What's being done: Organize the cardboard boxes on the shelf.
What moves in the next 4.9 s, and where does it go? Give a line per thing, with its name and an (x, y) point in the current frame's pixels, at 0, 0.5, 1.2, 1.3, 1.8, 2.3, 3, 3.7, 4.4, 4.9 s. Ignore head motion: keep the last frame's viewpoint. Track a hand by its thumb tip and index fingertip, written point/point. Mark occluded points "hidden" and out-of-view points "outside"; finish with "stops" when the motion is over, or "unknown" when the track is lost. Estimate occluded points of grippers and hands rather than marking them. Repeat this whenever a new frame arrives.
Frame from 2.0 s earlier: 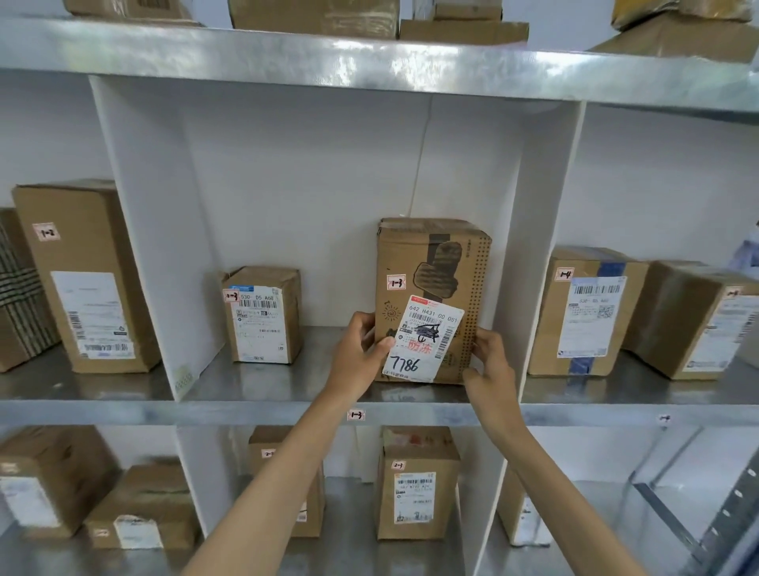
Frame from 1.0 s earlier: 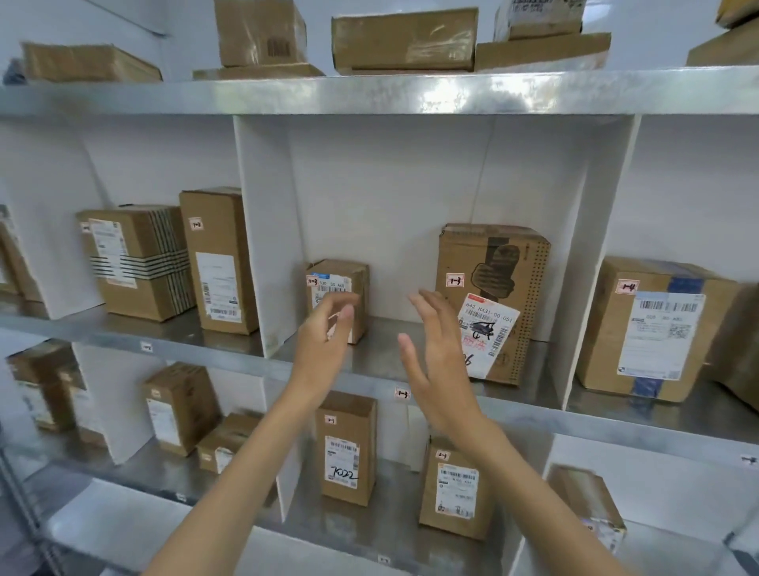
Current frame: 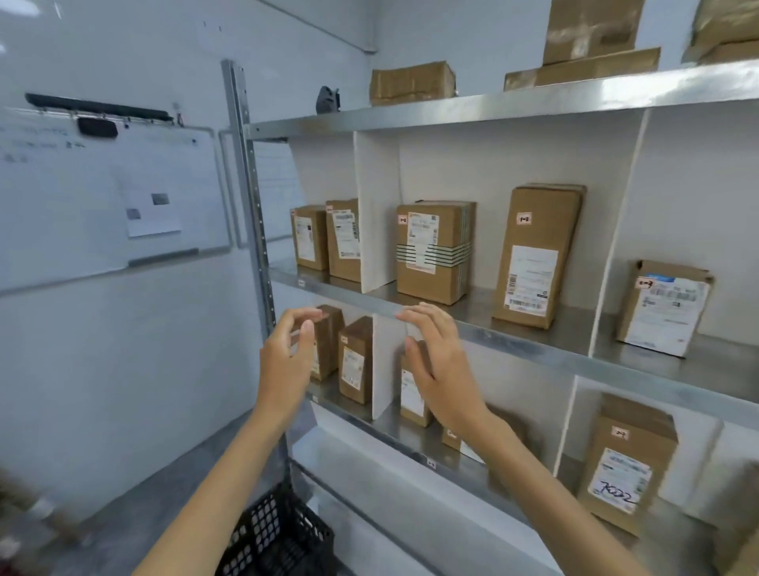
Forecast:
left hand: (310, 320)/(326, 315) (276, 273)/(283, 267) (297, 243)/(285, 227) (297, 243)/(285, 225) (300, 243)/(294, 230) (297, 248)/(289, 231) (312, 219)/(315, 205) (398, 259)/(405, 238) (507, 302)/(508, 264) (503, 299)/(503, 264)
right hand: (405, 335)/(397, 313) (324, 285)/(318, 272) (309, 261)/(311, 239) (310, 261)/(314, 238) (305, 264)/(320, 236) (308, 257)/(322, 234) (349, 234)/(346, 211) (458, 267)/(451, 242) (542, 299)/(548, 274) (543, 306)/(560, 273)

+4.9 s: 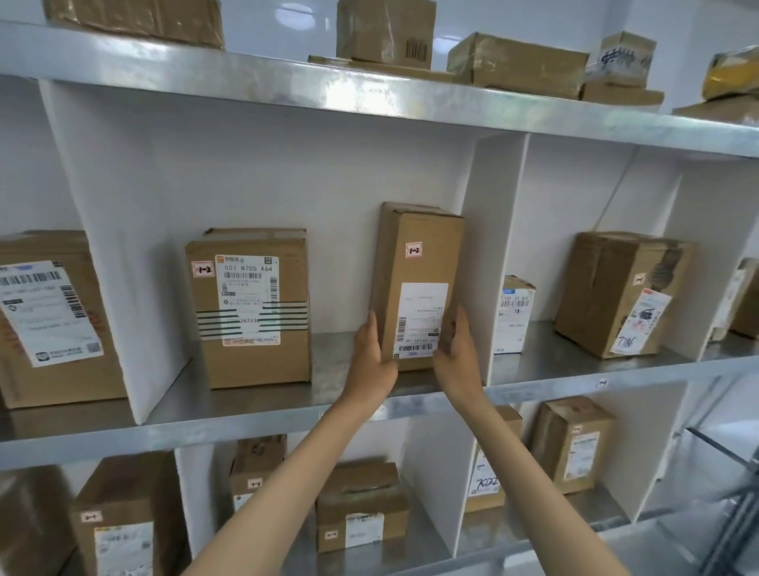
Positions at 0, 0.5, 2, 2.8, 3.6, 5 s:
printed cardboard box marked 7786: (623, 295) (623, 295) (623, 295) (640, 294) stops
small cardboard box with orange-edged label: (747, 299) (747, 299) (747, 299) (747, 299) (747, 299) (729, 294)
left hand: (395, 353)/(374, 308) (421, 338)/(423, 299) (606, 342)/(619, 306) (624, 325)/(611, 297) outside outside
right hand: (440, 349)/(443, 306) (489, 338)/(490, 304) (672, 336)/(683, 309) (673, 335)/(683, 303) outside outside

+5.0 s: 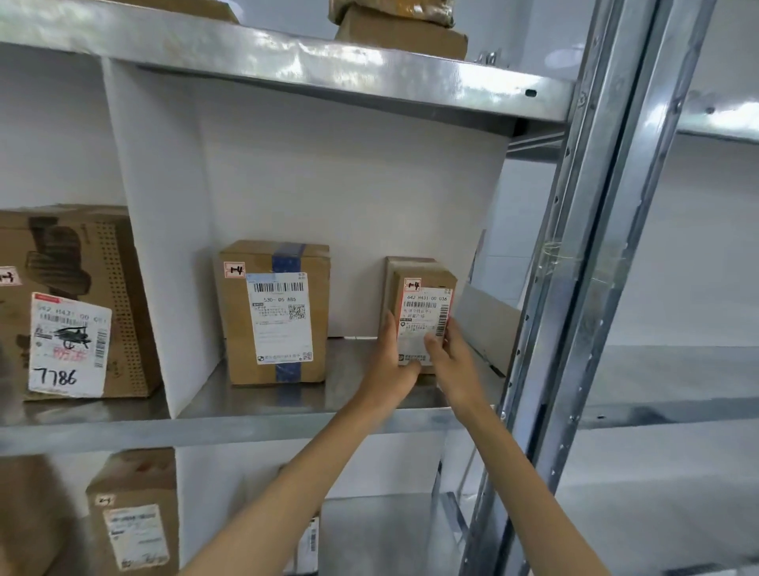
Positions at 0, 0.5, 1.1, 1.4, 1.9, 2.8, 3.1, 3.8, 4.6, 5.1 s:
small taped cardboard box: (302, 540) (302, 540) (302, 540) (297, 516) (297, 509) (276, 522) (276, 522) (276, 522) hidden hidden
cardboard box marked 7022: (26, 517) (26, 517) (26, 517) (26, 517) (26, 517) (26, 517) (26, 517) (26, 517) outside outside
left hand: (417, 361)/(400, 304) (358, 381)/(362, 350) (272, 540)/(268, 486) (282, 565)/(276, 514) (279, 548)/(259, 509) outside outside outside outside outside
right hand: (428, 333)/(430, 310) (442, 382)/(441, 354) (340, 501)/(334, 485) (315, 519)/(309, 517) (316, 513)/(338, 495) outside outside outside/(10, 480) outside/(15, 482) outside

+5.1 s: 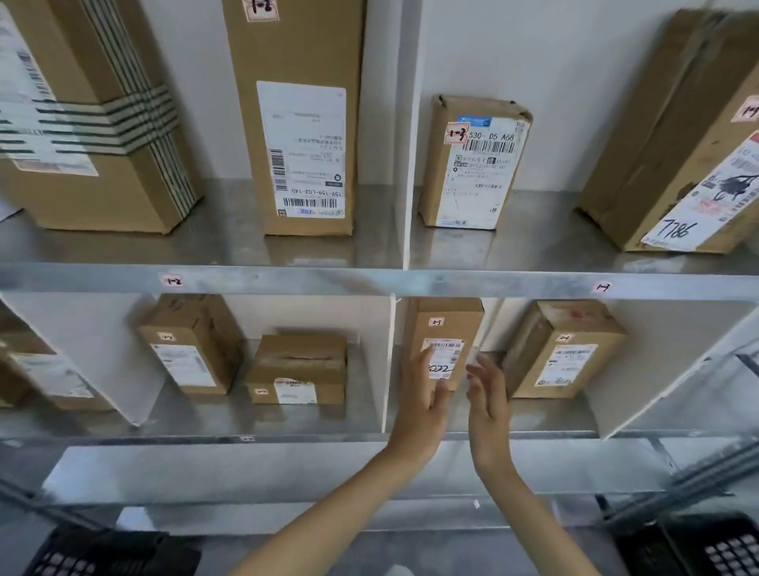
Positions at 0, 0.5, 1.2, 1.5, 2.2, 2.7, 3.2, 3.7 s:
narrow cardboard box with white label: (53, 371) (53, 371) (53, 371) (53, 371) (53, 371) (53, 371) (53, 371) (48, 350)
left hand: (447, 376)/(437, 345) (362, 415)/(371, 392) (264, 394)/(252, 357) (268, 390)/(264, 362) (226, 379)/(227, 354) (81, 427)/(55, 391) outside (18, 354)/(1, 323)
right hand: (474, 379)/(474, 354) (405, 423)/(391, 401) (338, 396)/(346, 374) (329, 387)/(329, 377) (316, 385)/(307, 363) (199, 390)/(169, 392) outside (9, 357)/(42, 311)

